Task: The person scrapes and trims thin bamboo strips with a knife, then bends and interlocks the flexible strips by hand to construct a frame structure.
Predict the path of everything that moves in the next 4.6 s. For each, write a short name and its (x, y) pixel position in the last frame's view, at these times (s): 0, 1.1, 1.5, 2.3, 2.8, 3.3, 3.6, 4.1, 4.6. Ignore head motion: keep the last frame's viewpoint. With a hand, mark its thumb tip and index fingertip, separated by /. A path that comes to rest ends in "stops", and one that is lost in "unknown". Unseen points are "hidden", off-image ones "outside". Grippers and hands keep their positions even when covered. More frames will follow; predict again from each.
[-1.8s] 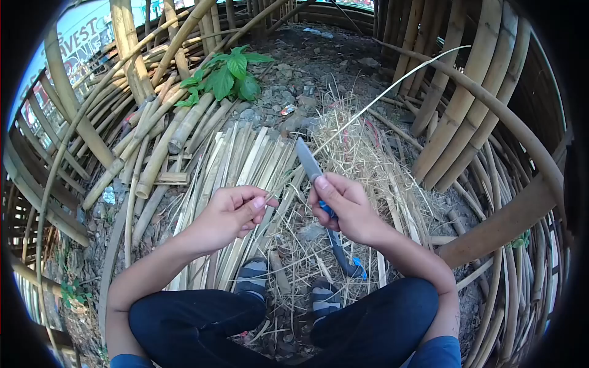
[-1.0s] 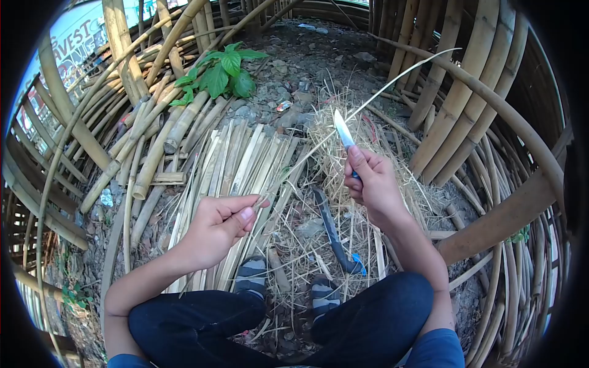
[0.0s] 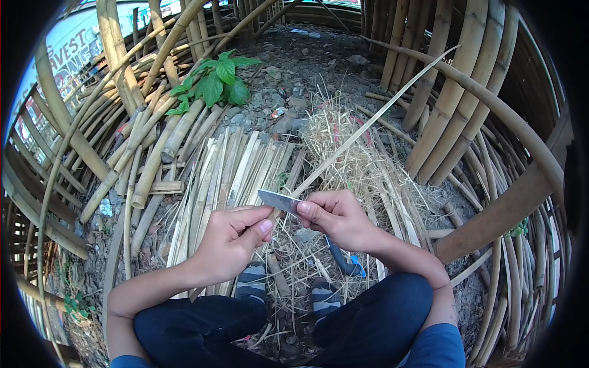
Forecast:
small knife with blue handle: (294, 206) (306, 199) (307, 195) (378, 142) (290, 199) (296, 186) (297, 192) (304, 186) (311, 182)
long thin bamboo strip: (315, 174) (329, 164) (328, 162) (309, 143) (307, 147) (315, 154) (317, 156) (320, 152) (324, 149)
left hand: (268, 226)/(278, 220) (279, 222)/(286, 216) (276, 221)/(283, 204) (240, 223)/(251, 214) (263, 210)/(270, 224) (271, 216)/(282, 216) (274, 220)/(279, 224) (275, 218)/(283, 211) (277, 217)/(288, 207)
right hand: (302, 200)/(308, 224) (292, 211)/(316, 203) (294, 207)/(322, 201) (379, 142)/(373, 170) (277, 209)/(302, 203) (289, 193)/(312, 193) (288, 196)/(313, 196) (293, 194)/(320, 190) (301, 186)/(328, 185)

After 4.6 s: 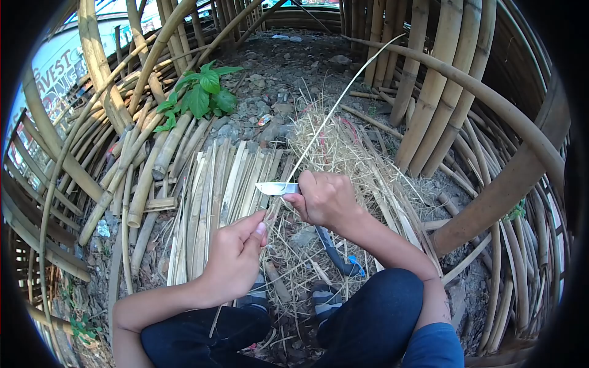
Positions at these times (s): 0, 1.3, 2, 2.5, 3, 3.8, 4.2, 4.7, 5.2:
small knife with blue handle: (294, 189) (342, 128) (339, 124) (357, 124) (307, 165) (304, 173) (309, 164) (312, 151) (325, 150)
long thin bamboo strip: (303, 155) (304, 169) (308, 163) (309, 167) (302, 169) (300, 168) (300, 166) (300, 165) (313, 172)
left hand: (263, 225)/(273, 215) (255, 242)/(259, 232) (252, 244)/(261, 233) (254, 242)/(262, 233) (255, 242)/(259, 233) (255, 240)/(258, 230) (256, 236)/(267, 228) (255, 238)/(264, 230) (259, 246)/(267, 239)
right hand: (284, 193)/(311, 189) (341, 131)/(348, 147) (344, 127)/(350, 144) (366, 122)/(369, 139) (304, 171)/(318, 181) (305, 175)/(318, 185) (310, 167)/(323, 177) (310, 161)/(323, 172) (328, 152)/(336, 167)

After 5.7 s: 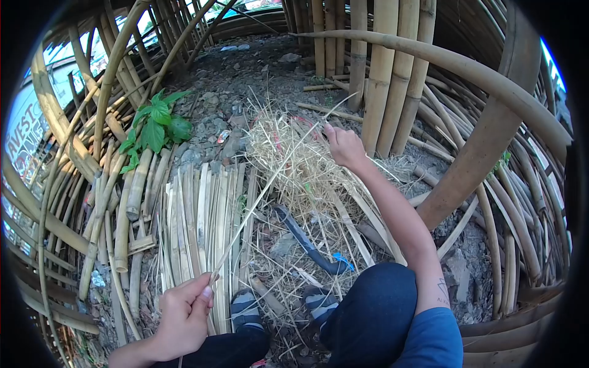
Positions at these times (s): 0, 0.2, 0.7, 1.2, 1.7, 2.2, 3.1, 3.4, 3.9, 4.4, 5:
small knife with blue handle: (325, 127) (289, 152) (297, 141) (303, 144) (310, 142) (316, 139) (337, 129) (322, 138) (314, 130) (318, 131) (326, 134)
left hand: (206, 289)/(216, 278) (208, 283)/(217, 273) (206, 286)/(216, 275) (206, 286)/(215, 275) (209, 286)/(220, 278) (210, 288)/(221, 280) (214, 287)/(225, 283) (208, 279)/(222, 278) (210, 285)/(226, 285) (212, 289)/(226, 288) (206, 282)/(223, 285)
right hand: (332, 124)/(336, 138) (293, 151)/(301, 166) (300, 142)/(309, 154) (301, 149)/(312, 168) (311, 143)/(320, 163) (317, 141)/(327, 159) (337, 127)/(338, 143) (327, 136)/(329, 147) (317, 132)/(324, 141) (323, 131)/(329, 136) (332, 134)/(335, 142)

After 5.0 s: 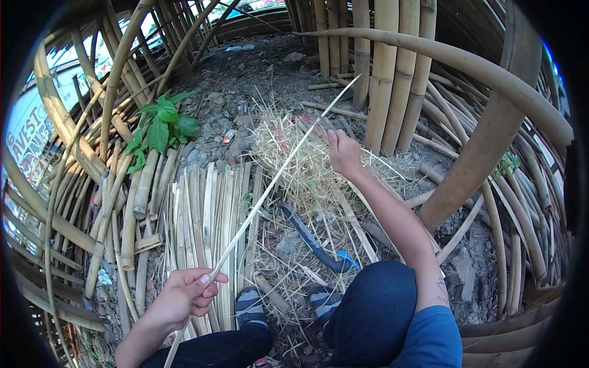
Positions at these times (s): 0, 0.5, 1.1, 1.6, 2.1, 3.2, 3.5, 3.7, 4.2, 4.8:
small knife with blue handle: (329, 132) (235, 215) (227, 253) (254, 190) (234, 236) (259, 177) (266, 163) (270, 161) (258, 184) (259, 197)
long thin bamboo strip: (271, 184) (212, 183) (244, 197) (241, 188) (247, 189) (247, 182) (249, 177) (252, 178) (251, 182) hidden
left hand: (208, 278)/(224, 280) (195, 245)/(212, 247) (212, 258)/(226, 275) (208, 259)/(219, 276) (219, 255)/(234, 264) (212, 263)/(227, 266) stops
right hand: (335, 132)/(338, 139) (233, 218)/(245, 234) (229, 251)/(240, 266) (257, 190)/(264, 210) (234, 235)/(251, 253) (262, 176)/(271, 199) (269, 163)/(278, 187) (274, 156)/(281, 180) (258, 179)/(269, 202) (261, 186)/(273, 209)

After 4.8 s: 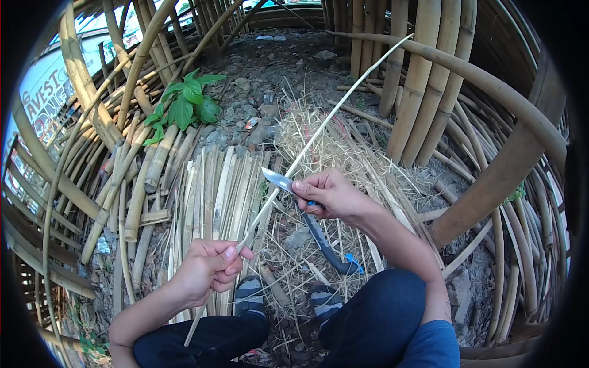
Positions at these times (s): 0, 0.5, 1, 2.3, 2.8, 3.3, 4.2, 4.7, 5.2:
small knife with blue handle: (292, 187) (304, 165) (309, 158) (323, 147) (331, 137) (351, 125) (338, 74) (322, 74) (335, 68)
long thin bamboo strip: hidden hidden (286, 166) (299, 167) (292, 168) (285, 169) (281, 141) (269, 136) (218, 134)
right hand: (296, 176)/(303, 201) (306, 164)/(313, 190) (311, 158)/(318, 179) (327, 145)/(336, 165) (332, 139)/(339, 157) (352, 120)/(346, 135) (336, 73)/(344, 90) (325, 70)/(335, 85) (330, 63)/(329, 84)

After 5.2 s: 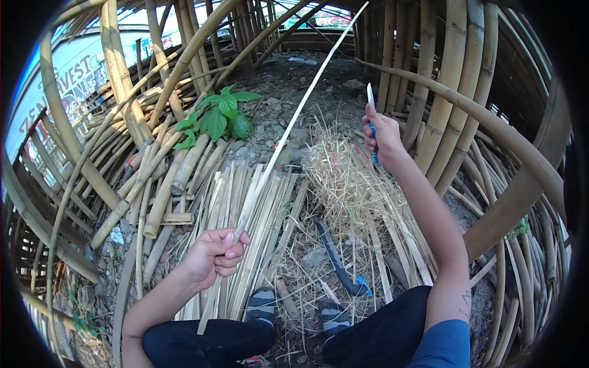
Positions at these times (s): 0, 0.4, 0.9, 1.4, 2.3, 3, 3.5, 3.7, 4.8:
small knife with blue handle: (372, 110) (301, 184) (313, 211) (322, 217) (299, 232) (321, 211) (317, 227) (313, 227) (308, 226)
long thin bamboo strip: (275, 155) (273, 167) (248, 155) (301, 241) (303, 220) (293, 221) (284, 237) (282, 238) (289, 239)
left hand: (233, 232)/(245, 242) (272, 219)/(286, 222) (245, 215)/(254, 201) (286, 250)/(284, 256) (288, 233)/(283, 251) (277, 231)/(272, 251) (267, 243)/(258, 263) (266, 245)/(261, 263) (273, 245)/(267, 265)
right hand: (368, 106)/(366, 123) (278, 195)/(278, 196) (306, 225)/(312, 222) (326, 231)/(333, 222) (302, 234)/(309, 250) (324, 210)/(326, 222) (323, 224)/(325, 231) (315, 229)/(325, 234) (309, 229)/(312, 246)

